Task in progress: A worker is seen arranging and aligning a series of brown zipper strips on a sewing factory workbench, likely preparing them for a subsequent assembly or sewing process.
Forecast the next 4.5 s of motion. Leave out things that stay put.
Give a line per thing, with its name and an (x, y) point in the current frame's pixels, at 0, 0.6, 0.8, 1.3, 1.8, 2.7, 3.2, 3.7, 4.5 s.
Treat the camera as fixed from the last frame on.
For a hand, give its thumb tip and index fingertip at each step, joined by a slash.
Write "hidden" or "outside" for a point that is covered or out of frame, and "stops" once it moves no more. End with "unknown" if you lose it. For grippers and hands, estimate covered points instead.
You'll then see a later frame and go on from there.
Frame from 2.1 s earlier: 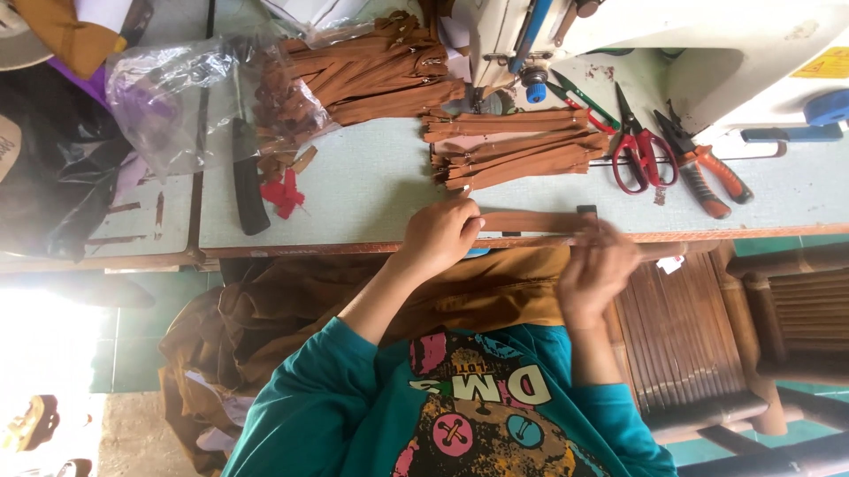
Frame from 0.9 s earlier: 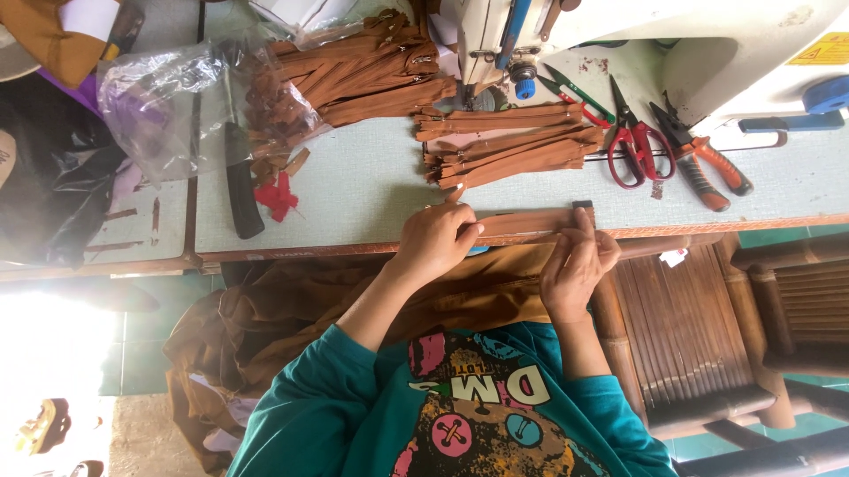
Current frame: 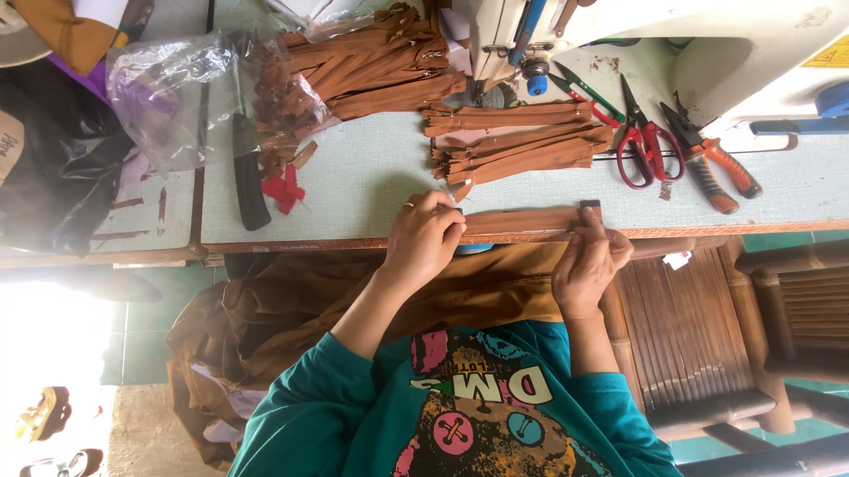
brown zipper: (517, 221) (518, 219) (515, 219) (517, 218) (516, 215) (513, 214) (514, 161) (525, 156) hidden
brown zipper: hidden hidden hidden hidden hidden hidden hidden (394, 95) (491, 135)
small pale yellow chalk: hidden hidden (506, 220) (486, 223) (467, 226) (520, 214) (531, 160) (520, 166) (520, 148)
left hand: (459, 227)/(457, 226) (455, 224)/(457, 226) (453, 222)/(455, 224) (454, 223)/(452, 223) (453, 221)/(451, 223) (462, 214)/(460, 213) (458, 136)/(454, 135) (448, 125)/(451, 114) (456, 139)/(459, 154)
right hand: (579, 233)/(576, 233) (587, 225)/(579, 229) (509, 219)/(508, 218) (466, 217)/(465, 215) (473, 224)/(472, 218) (530, 212)/(519, 208) (540, 157)/(534, 157) (527, 166)/(521, 165) (527, 142)/(520, 140)

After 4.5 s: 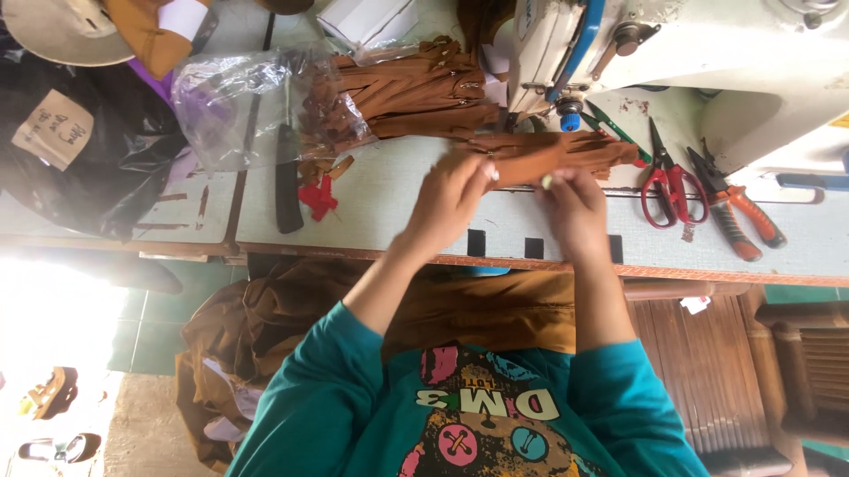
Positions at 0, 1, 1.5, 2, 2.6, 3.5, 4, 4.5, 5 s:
brown zipper: (520, 167) (544, 244) (548, 241) (547, 243) (547, 243) (541, 248) (538, 245) (534, 245) (531, 244)
left hand: (488, 169)/(489, 182) (486, 237)/(471, 245) (496, 246)/(514, 230) (503, 264)/(507, 255) (494, 252)/(508, 252) (589, 278)/(609, 253) (560, 270)/(572, 253) (478, 247)/(480, 246) (475, 246)/(476, 245)
right hand: (554, 177)/(547, 174) (598, 268)/(593, 260) (592, 271)/(589, 272) (598, 268)/(596, 272) (596, 272)/(597, 278) (592, 284)/(599, 290) (589, 290)/(594, 292) (597, 289)/(598, 289) (573, 264)/(570, 261)

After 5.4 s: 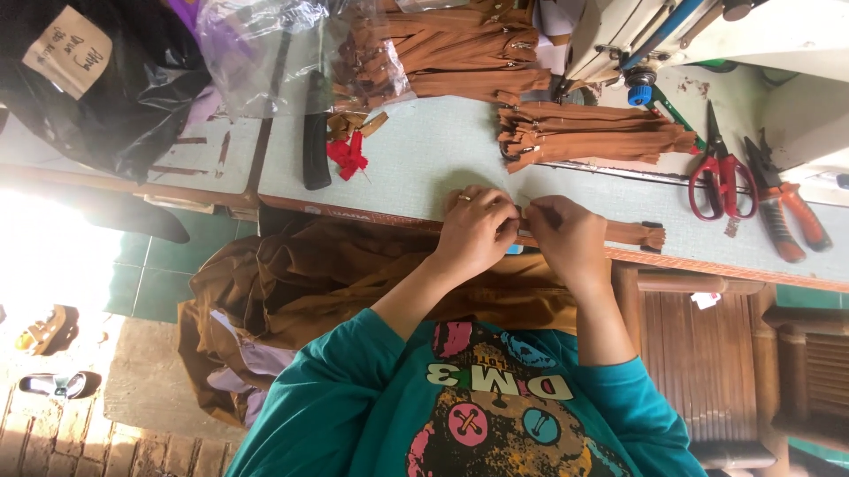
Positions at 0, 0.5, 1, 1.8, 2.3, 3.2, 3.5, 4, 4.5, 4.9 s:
brown zipper: (577, 228) (579, 222) (582, 224) (572, 209) (625, 147) hidden hidden hidden hidden hidden
brown zipper: hidden hidden hidden hidden hidden (484, 86) (477, 94) (563, 210) (506, 185) (501, 185)
brown zipper: hidden hidden hidden hidden hidden hidden hidden (488, 114) (477, 109) (480, 99)
small pale yellow chalk: hidden (523, 207) (544, 213) (580, 224) (600, 170) (561, 165) (566, 165) (583, 244) (562, 234) (560, 225)
left hand: (512, 222)/(511, 220) (512, 223)/(511, 220) (512, 221)/(513, 218) (527, 196)/(531, 196) (481, 101)/(483, 76) (455, 90)/(457, 96) (465, 88)/(457, 91) (538, 196)/(543, 192) (459, 140)/(471, 123) (464, 129)/(474, 120)
right hand: (532, 210)/(531, 207) (536, 201)/(534, 198) (528, 220)/(524, 218) (586, 228)/(579, 220) (605, 169)/(606, 167) (565, 167)/(561, 163) (571, 166)/(565, 165) (587, 245)/(578, 240) (565, 236)/(558, 233) (565, 229)/(559, 226)

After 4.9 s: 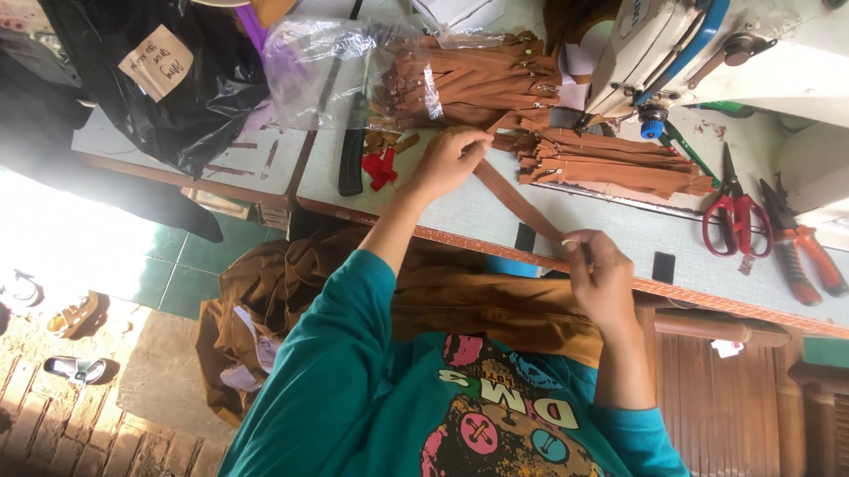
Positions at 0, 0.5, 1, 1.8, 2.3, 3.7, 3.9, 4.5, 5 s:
brown zipper: (515, 201) (519, 224) (557, 232) (584, 240) (590, 255) (588, 252) stops
small pale yellow chalk: (568, 241) (586, 245) hidden hidden hidden hidden hidden hidden hidden
left hand: (483, 149)/(493, 142) (462, 129)/(473, 127) (519, 254)/(513, 217) (646, 300)/(656, 249) (652, 312)/(663, 267) (525, 236)/(527, 238) stops
right hand: (573, 246)/(567, 243) (585, 248)/(581, 245) (630, 249)/(624, 246) (726, 289)/(721, 287) (719, 295)/(718, 289) (677, 288)/(675, 284) (689, 279)/(684, 270) (541, 231)/(540, 228) (553, 222)/(550, 218)

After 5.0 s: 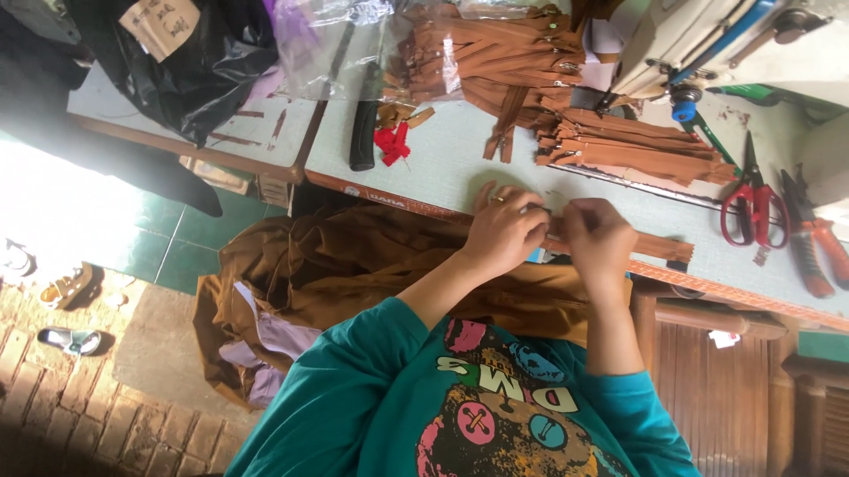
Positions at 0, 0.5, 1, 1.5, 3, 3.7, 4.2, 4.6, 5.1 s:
brown zipper: (610, 238) (609, 239) (599, 241) (597, 215) hidden hidden hidden hidden hidden
brown zipper: (508, 117) (508, 117) (508, 117) (508, 117) (542, 158) (578, 230) (597, 233) (596, 237) (601, 239)
small pale yellow chalk: hidden hidden (626, 234) (623, 225) (541, 199) hidden hidden hidden hidden
left hand: (541, 227)/(541, 224) (541, 223)/(545, 221) (538, 229)/(544, 224) (558, 200)/(560, 192) (516, 173)/(549, 160) (544, 216)/(544, 219) (550, 227)/(554, 204) (555, 256)/(557, 224) (559, 254)/(563, 227)
right hand: (574, 211)/(572, 206) (556, 228)/(559, 230) (630, 240)/(631, 234) (629, 226)/(622, 223) (550, 191)/(543, 191) (634, 257)/(628, 258) (607, 277)/(610, 272) (635, 276)/(638, 274) (646, 278)/(644, 282)

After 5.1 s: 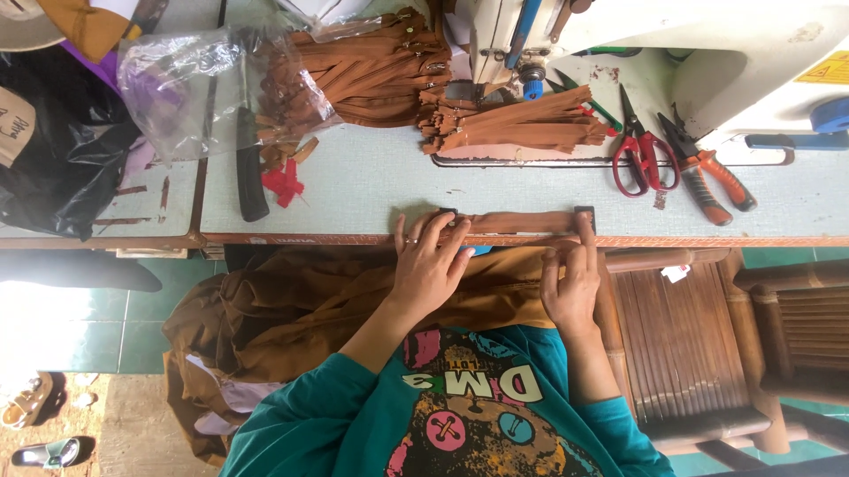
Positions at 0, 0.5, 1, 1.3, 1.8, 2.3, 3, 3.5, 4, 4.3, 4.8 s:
left hand: (471, 250)/(467, 223) (561, 261)/(564, 223) (573, 268)/(574, 226) (572, 268)/(571, 228) (464, 234)/(466, 220) (461, 227)/(453, 227) (451, 225)/(450, 208) (442, 231)/(453, 227) (447, 224)/(448, 224) stops
right hand: (557, 251)/(557, 254) (562, 255)/(560, 247) (565, 256)/(565, 250) (564, 257)/(562, 255) (571, 248)/(566, 255) (571, 251)/(567, 255) (568, 251)/(564, 255) (567, 254)/(566, 256) (567, 249)/(566, 253) (570, 251)/(569, 255) (558, 228)/(557, 229)

